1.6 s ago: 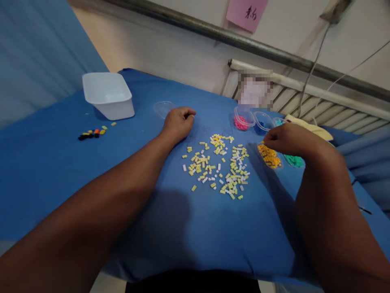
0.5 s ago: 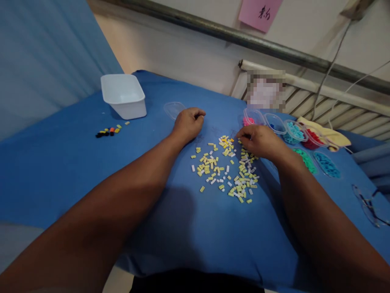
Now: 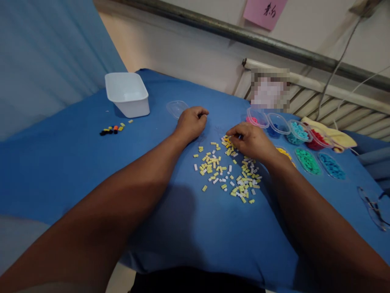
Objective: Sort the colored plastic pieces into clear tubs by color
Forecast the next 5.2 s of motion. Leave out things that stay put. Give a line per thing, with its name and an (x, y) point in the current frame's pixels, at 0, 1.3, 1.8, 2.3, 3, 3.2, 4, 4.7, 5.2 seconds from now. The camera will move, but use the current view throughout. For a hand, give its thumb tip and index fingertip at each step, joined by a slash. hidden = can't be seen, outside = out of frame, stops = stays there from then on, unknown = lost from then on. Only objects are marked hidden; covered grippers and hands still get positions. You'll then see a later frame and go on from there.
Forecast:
pile of pale yellow and white plastic pieces: (230, 168) (230, 168) (230, 168) (230, 168) (230, 168) (230, 168) (230, 168) (237, 165) (230, 154)
left hand: (204, 117)/(209, 114) (204, 118)/(210, 116) (204, 117)/(210, 115) (209, 119)/(213, 116) (223, 149)/(230, 149) (223, 148)/(230, 149) (258, 158)/(255, 155) (254, 163)/(258, 159) (259, 195)/(267, 181)
right hand: (233, 139)/(226, 137) (226, 141)/(221, 143) (235, 139)/(234, 134) (289, 155)/(288, 150) (294, 154)/(291, 152) (293, 154)/(290, 151) (266, 163)/(261, 155) (297, 155)/(290, 151) (288, 156)/(281, 156)

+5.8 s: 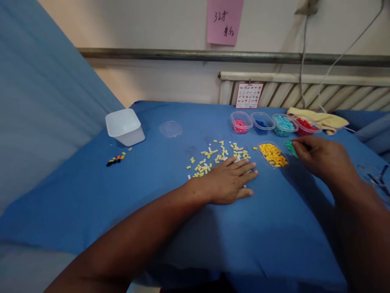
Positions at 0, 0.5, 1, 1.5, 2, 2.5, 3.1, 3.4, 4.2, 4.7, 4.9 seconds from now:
clear plastic lid: (171, 129) (171, 129) (171, 129) (171, 129) (171, 129) (171, 129) (171, 130) (180, 124) (243, 147) (247, 143) (249, 145)
pile of pale yellow and white plastic pieces: (218, 163) (220, 172) (216, 170) (213, 173) (209, 171) (210, 172) (210, 172) (210, 172) (210, 172) (215, 175) (215, 174)
left hand: (253, 194)/(257, 173) (236, 158)/(238, 147) (196, 126)/(203, 130) (192, 124)/(202, 131) (193, 124)/(202, 131) (196, 126)/(203, 135) (175, 138)/(176, 139) (185, 132)/(186, 133) (241, 185)/(235, 185) (224, 163)/(228, 156) (219, 157)/(222, 150)
right hand: (294, 145)/(292, 145) (242, 166)/(240, 146) (218, 147)/(220, 142) (196, 151)/(198, 143) (221, 168)/(218, 152) (267, 155)/(276, 149) (263, 161)/(266, 147) (259, 164)/(257, 151) (253, 159)/(252, 150) (247, 158)/(240, 155) (236, 169)/(229, 164)

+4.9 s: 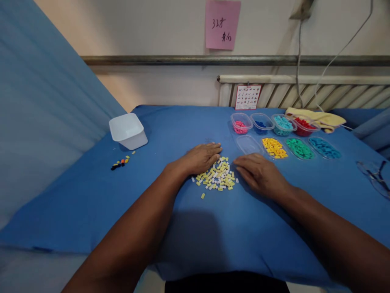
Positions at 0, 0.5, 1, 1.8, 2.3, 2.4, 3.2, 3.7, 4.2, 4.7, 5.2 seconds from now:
pile of pale yellow and white plastic pieces: (218, 175) (219, 177) (221, 173) (216, 175) (205, 170) stops
left hand: (221, 157)/(223, 151) (234, 165)/(230, 151) (225, 171)/(221, 153) (219, 151)/(215, 140) (188, 136)/(192, 139) (189, 136)/(193, 140) (188, 138)/(191, 146) (190, 138)/(192, 144) (192, 140)/(194, 144) stops
right hand: (238, 169)/(231, 164) (238, 182)/(232, 181) (239, 184)/(235, 185) (237, 174)/(232, 167) (229, 177)/(228, 170) (228, 176)/(227, 172) (253, 150)/(251, 145) (259, 153)/(255, 151) (236, 159)/(231, 160) (234, 163)/(224, 160) (235, 166)/(227, 164)

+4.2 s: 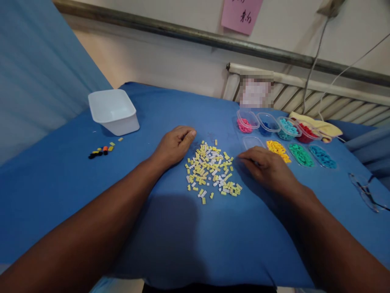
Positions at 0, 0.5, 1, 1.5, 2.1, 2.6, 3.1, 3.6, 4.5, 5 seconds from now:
right hand: (244, 160)/(237, 160) (239, 164)/(229, 159) (242, 168)/(234, 165) (239, 184)/(237, 188) (264, 150)/(261, 150) (231, 196)/(223, 198) (233, 192)/(221, 188) (225, 196)/(223, 201) (235, 173)/(228, 171) (220, 189)/(218, 190)

